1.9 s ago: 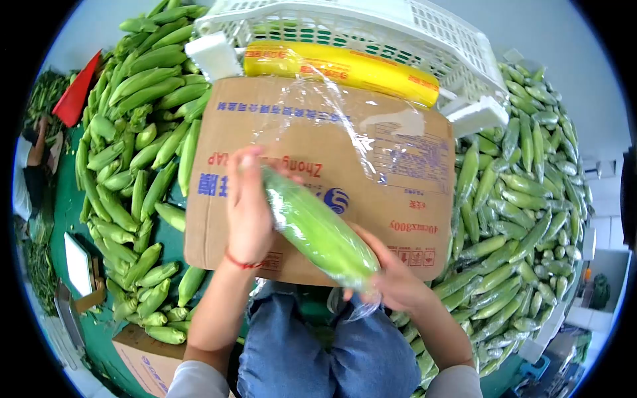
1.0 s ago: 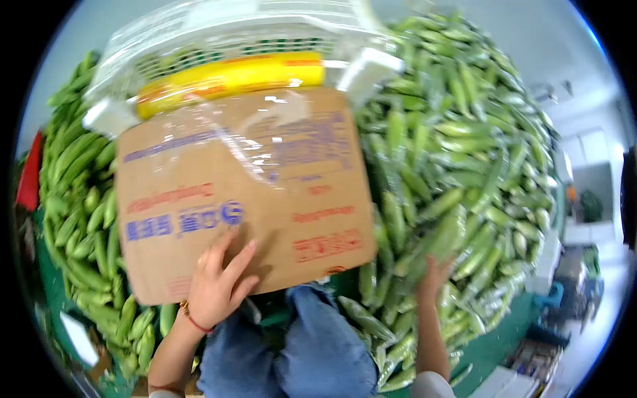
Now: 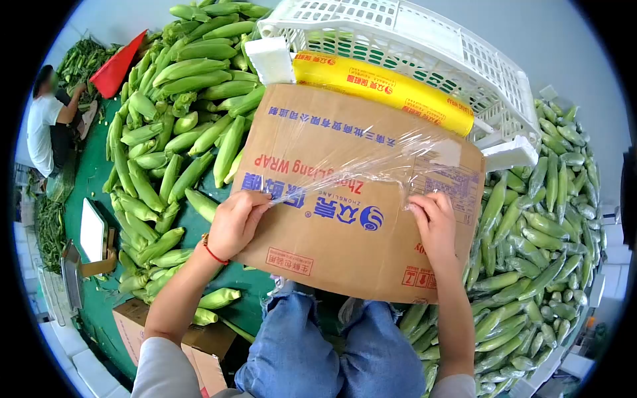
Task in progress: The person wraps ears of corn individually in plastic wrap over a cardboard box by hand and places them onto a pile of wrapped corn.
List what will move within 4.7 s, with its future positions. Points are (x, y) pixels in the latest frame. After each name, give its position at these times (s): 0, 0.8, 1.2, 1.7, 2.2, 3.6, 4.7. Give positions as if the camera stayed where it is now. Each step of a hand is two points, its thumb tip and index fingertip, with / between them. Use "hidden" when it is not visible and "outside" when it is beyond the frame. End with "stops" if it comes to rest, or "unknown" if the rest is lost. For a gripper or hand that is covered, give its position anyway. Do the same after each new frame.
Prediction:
ear of corn in green husk: (213, 266) (215, 259) (199, 237) (332, 239) (356, 231) (341, 276) (409, 276)
left hand: (262, 206)/(264, 202) (214, 283)/(200, 261) (194, 269)/(180, 243) (262, 269)/(265, 235) (327, 272)/(339, 252) (360, 159)/(364, 121) (295, 248)/(308, 258)
right hand: (413, 213)/(417, 197) (429, 294)/(428, 296) (428, 296)/(427, 297) (429, 294)/(429, 294) (399, 235)/(411, 217) (365, 293)/(374, 253) (475, 272)/(489, 234)

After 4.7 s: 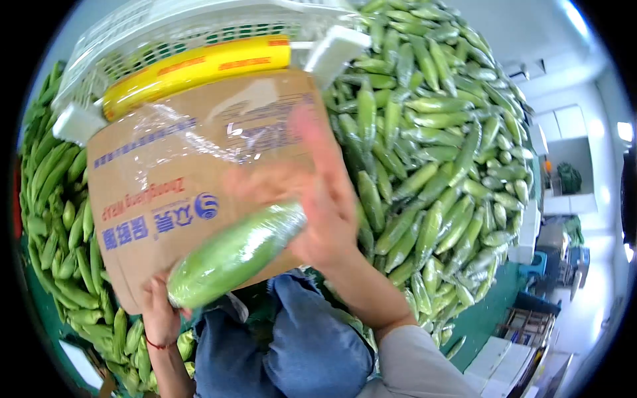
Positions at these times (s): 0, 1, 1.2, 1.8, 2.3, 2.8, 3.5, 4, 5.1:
ear of corn in green husk: hidden hidden hidden (139, 357) (161, 283) (175, 233) (184, 235) (176, 269) (251, 282)
left hand: (150, 278)/(175, 278) (130, 184)/(125, 168) (111, 208)/(108, 203) (147, 364)/(139, 358) (167, 304)/(145, 281) (195, 289)/(174, 269) (188, 236)/(152, 195) (170, 169)/(163, 125) (203, 283)/(220, 277)
right hand: (266, 223)/(256, 167) (268, 167)/(266, 146) (291, 153)/(289, 152) (313, 238)/(314, 240) (304, 250)/(305, 247) (221, 223)/(225, 195) (210, 238)/(212, 198) (215, 272)/(207, 236) (279, 244)/(252, 220)

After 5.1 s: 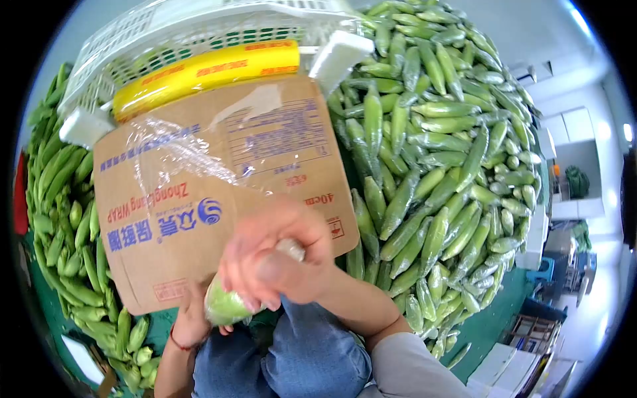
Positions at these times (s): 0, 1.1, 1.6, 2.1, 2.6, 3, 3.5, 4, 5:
ear of corn in green husk: (138, 335) (138, 335) (138, 335) (138, 335) (122, 321) (162, 258) (188, 234) (201, 230) (246, 242)
left hand: (204, 286)/(222, 280) (127, 228)/(124, 228) (154, 226)/(151, 211) (148, 331)/(144, 327) (124, 325)/(117, 320) (154, 291)/(121, 250) (202, 279)/(194, 267) (181, 213)/(177, 210) (172, 227)/(149, 171)
right hand: (268, 254)/(243, 230) (306, 170)/(304, 165) (323, 206)/(323, 202) (321, 242)/(321, 240) (307, 247)/(309, 248) (300, 254)/(301, 253) (223, 232)/(224, 201) (207, 207)/(222, 199) (247, 273)/(249, 252)

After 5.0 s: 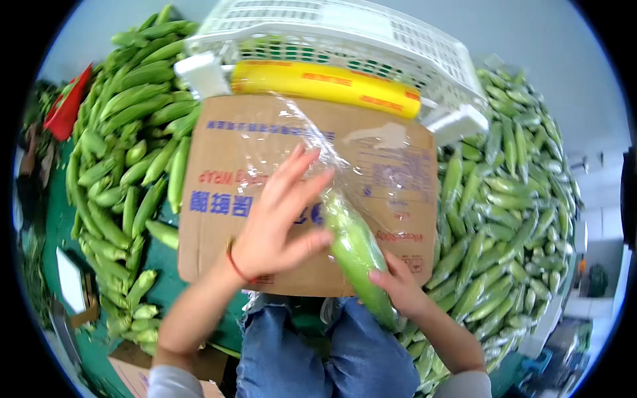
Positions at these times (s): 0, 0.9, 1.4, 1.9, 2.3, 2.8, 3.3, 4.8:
ear of corn in green husk: (356, 254) (477, 286) (497, 265) hidden hidden hidden hidden hidden
ear of corn in green husk: (141, 288) (141, 288) (141, 288) (141, 288) (141, 288) (131, 227) (333, 241) (301, 282)
left hand: (321, 220)/(317, 159) (324, 298)/(317, 263) (342, 289)/(365, 255) (256, 180)/(259, 167) (169, 258)/(161, 257) (144, 250)/(139, 234) (311, 262)/(335, 232) (307, 153)/(313, 120)
right hand: (357, 281)/(352, 263) (465, 231)/(469, 218) (507, 263)/(504, 264) (390, 205)/(390, 200) (403, 268)/(402, 271) (393, 278)/(393, 275) (381, 259)/(382, 236) (333, 297)/(324, 254)

